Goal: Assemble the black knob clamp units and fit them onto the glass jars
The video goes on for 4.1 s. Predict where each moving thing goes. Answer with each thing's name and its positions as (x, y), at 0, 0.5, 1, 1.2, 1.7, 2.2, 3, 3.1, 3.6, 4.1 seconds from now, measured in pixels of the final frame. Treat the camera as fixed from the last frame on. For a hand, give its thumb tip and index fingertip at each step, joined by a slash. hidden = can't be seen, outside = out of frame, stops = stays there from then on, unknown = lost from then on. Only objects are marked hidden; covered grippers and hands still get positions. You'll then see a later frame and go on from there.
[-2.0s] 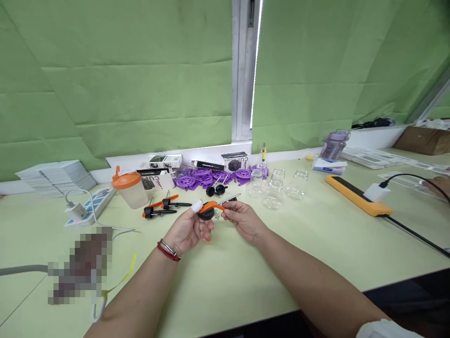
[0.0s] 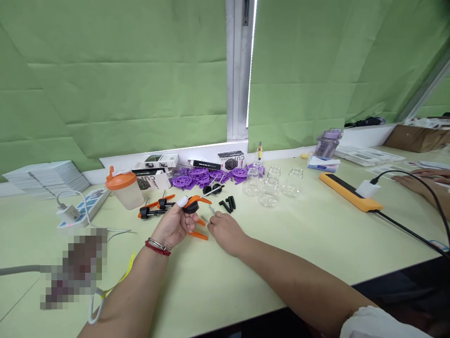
black knob with metal rod: (191, 207) (192, 208) (195, 210) (195, 211) (215, 225) (216, 225) (212, 223) (212, 223) (205, 211) (211, 217)
orange clamp lever: (198, 198) (199, 199) (203, 200) (203, 201) (223, 216) (220, 217) (212, 218) (210, 218) (209, 201) (214, 205)
small metal pin: hidden hidden hidden hidden (220, 207) (218, 210) (212, 214) hidden hidden hidden
left hand: (188, 198)/(195, 209) (189, 199)/(196, 208) (191, 200)/(199, 212) (192, 201)/(200, 213) (213, 210)/(218, 229) (213, 211)/(219, 230) (211, 211)/(219, 226) (209, 208)/(217, 225) (202, 205)/(210, 212) (210, 211)/(216, 224)
right hand: (213, 228)/(214, 232) (219, 245)/(220, 251) (217, 246)/(218, 253) (216, 247)/(215, 252) (224, 201)/(223, 199) (222, 207)/(220, 204) (217, 214)/(208, 215) (216, 216)/(206, 215) (216, 214)/(213, 215) (212, 214)/(208, 216)

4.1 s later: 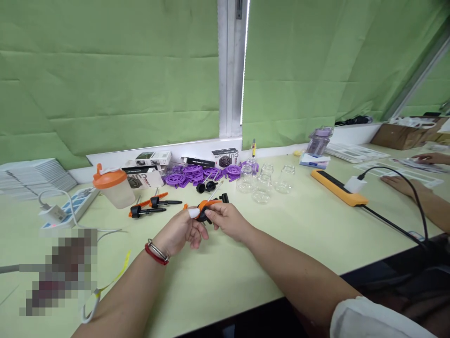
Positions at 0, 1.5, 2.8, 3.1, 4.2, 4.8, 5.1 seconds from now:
black knob with metal rod: (203, 215) (189, 217) (186, 211) (186, 211) (182, 203) (188, 196) (191, 193)
orange clamp lever: (207, 203) (188, 200) (189, 200) (190, 201) (192, 195) (186, 189) (188, 187)
black plastic clamp bracket: hidden (217, 204) (208, 214) (207, 215) (202, 213) (204, 211) (206, 214)
left hand: (202, 209)/(209, 222) (196, 208)/(192, 209) (199, 219)/(192, 209) (198, 219)/(191, 208) (187, 203)/(183, 197) (210, 220)/(189, 185) (213, 227)/(188, 183)
right hand: (205, 212)/(200, 214) (220, 205)/(218, 206) (215, 214)/(213, 216) (215, 217)/(213, 219) (208, 219)/(209, 220) (206, 213)/(204, 220) (207, 214)/(204, 221)

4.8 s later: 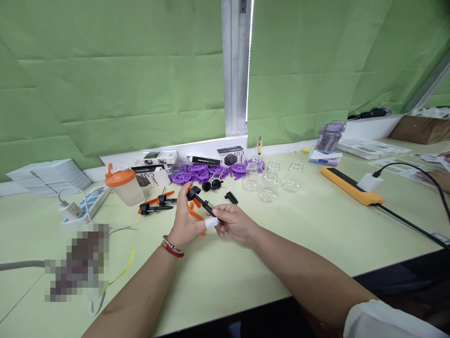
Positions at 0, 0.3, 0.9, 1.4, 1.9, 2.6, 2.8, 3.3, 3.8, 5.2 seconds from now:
black knob with metal rod: (193, 193) (196, 191) (199, 196) (202, 200) (195, 207) (210, 237) stops
orange clamp lever: (191, 187) (193, 185) hidden hidden hidden (190, 244) stops
black plastic clamp bracket: (208, 208) (211, 212) (210, 215) (212, 219) (210, 223) (208, 229) stops
small metal pin: hidden hidden hidden hidden hidden hidden hidden (222, 212) (213, 220) hidden
left hand: (215, 218)/(194, 183) (218, 225)/(193, 181) (219, 224)/(198, 185) (222, 226)/(204, 188) (209, 214)/(195, 191) (212, 217)/(218, 221) (212, 217)/(219, 224) (214, 217)/(220, 223) (212, 216)/(220, 227) (216, 222)/(213, 230)
right hand: (211, 211)/(209, 217) (211, 212)/(208, 218) (210, 213)/(209, 220) (210, 214)/(210, 222) (225, 200)/(220, 200) (219, 209)/(219, 214) (219, 210)/(219, 214) (224, 212)/(223, 214) (215, 222)/(214, 220) (212, 240)/(214, 227)

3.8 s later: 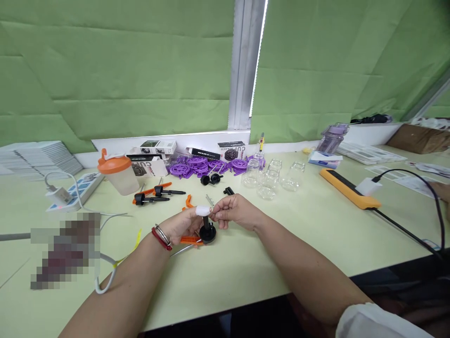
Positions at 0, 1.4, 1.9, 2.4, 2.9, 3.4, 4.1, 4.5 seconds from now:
left hand: (211, 210)/(218, 222) (216, 216)/(211, 225) (216, 215)/(205, 224) (216, 215)/(211, 224) (214, 214)/(204, 226) (212, 212)/(208, 226) (212, 211)/(212, 226) (212, 211)/(214, 226)
right hand: (215, 217)/(213, 215) (210, 235)/(213, 222) (210, 237)/(213, 224) (208, 238)/(214, 225) (210, 240)/(210, 223) (208, 237)/(215, 222) stops

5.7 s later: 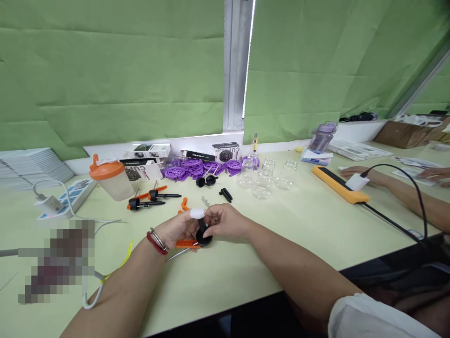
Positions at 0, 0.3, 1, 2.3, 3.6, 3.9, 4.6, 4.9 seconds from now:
black knob with metal rod: (204, 237) (204, 236) (205, 229) hidden hidden hidden (151, 197) (151, 197)
orange clamp lever: (185, 242) (184, 243) (187, 242) hidden (166, 185) stops
black plastic clamp bracket: (202, 225) (201, 225) (195, 216) (204, 203) (180, 191) (180, 191) hidden hidden
left hand: (206, 212)/(205, 229) (202, 210)/(194, 232) (193, 200)/(210, 219) unknown
right hand: (204, 240)/(206, 226) (203, 238)/(206, 226) (201, 225)/(206, 212) (210, 207)/(211, 212) (217, 201)/(215, 197) (216, 202)/(215, 197) (212, 209)/(209, 204) (209, 214)/(205, 209)

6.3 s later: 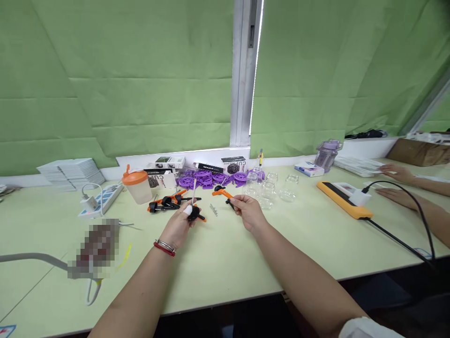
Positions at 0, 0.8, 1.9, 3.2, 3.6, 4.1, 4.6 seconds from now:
black knob with metal rod: (193, 213) (199, 217) (206, 223) (192, 214) stops
orange clamp lever: (223, 192) (221, 201) (214, 213) (199, 207) stops
left hand: (195, 206)/(197, 200) (208, 220)/(206, 213) (215, 230)/(213, 217) (191, 205)/(194, 203) stops
right hand: (231, 200)/(234, 200) (230, 209)/(229, 210) (225, 221)/(224, 219) (220, 221)/(219, 219) (214, 215)/(218, 215) (217, 215)/(218, 217) (218, 216)/(218, 217)

